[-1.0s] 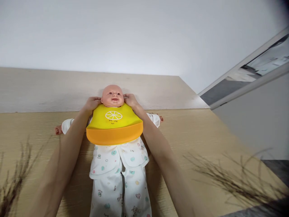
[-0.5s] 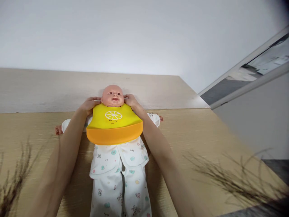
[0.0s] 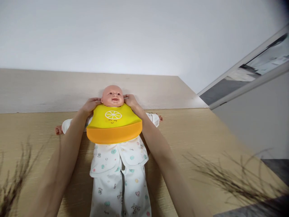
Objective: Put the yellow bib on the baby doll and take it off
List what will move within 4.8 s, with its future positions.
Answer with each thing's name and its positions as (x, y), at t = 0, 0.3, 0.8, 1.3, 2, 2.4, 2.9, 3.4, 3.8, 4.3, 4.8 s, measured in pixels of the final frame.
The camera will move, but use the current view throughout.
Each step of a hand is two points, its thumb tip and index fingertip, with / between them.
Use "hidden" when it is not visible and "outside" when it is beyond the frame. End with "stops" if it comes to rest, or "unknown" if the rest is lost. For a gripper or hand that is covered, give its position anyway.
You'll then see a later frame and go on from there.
yellow bib with orange pocket: (114, 124) (114, 124) (113, 120) (112, 117) (112, 118) (112, 120) (112, 116) stops
left hand: (105, 103)/(104, 102) (103, 102)/(103, 101) (100, 105)/(101, 102) (99, 108)/(98, 102) (95, 117)/(94, 108) (90, 131)/(91, 118) (94, 130)/(92, 119) (96, 130)/(94, 120) (100, 135)/(95, 119) (93, 129)/(90, 119) (65, 130)/(67, 133)

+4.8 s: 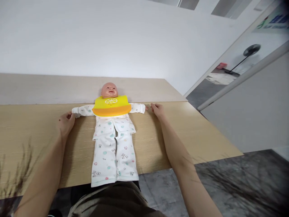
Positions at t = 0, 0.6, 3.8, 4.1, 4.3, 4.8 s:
right hand: (150, 102)/(152, 109) (142, 110)/(147, 114) (144, 108)/(146, 112) (145, 108)/(146, 111) (149, 107)/(148, 111) (127, 92)/(127, 93)

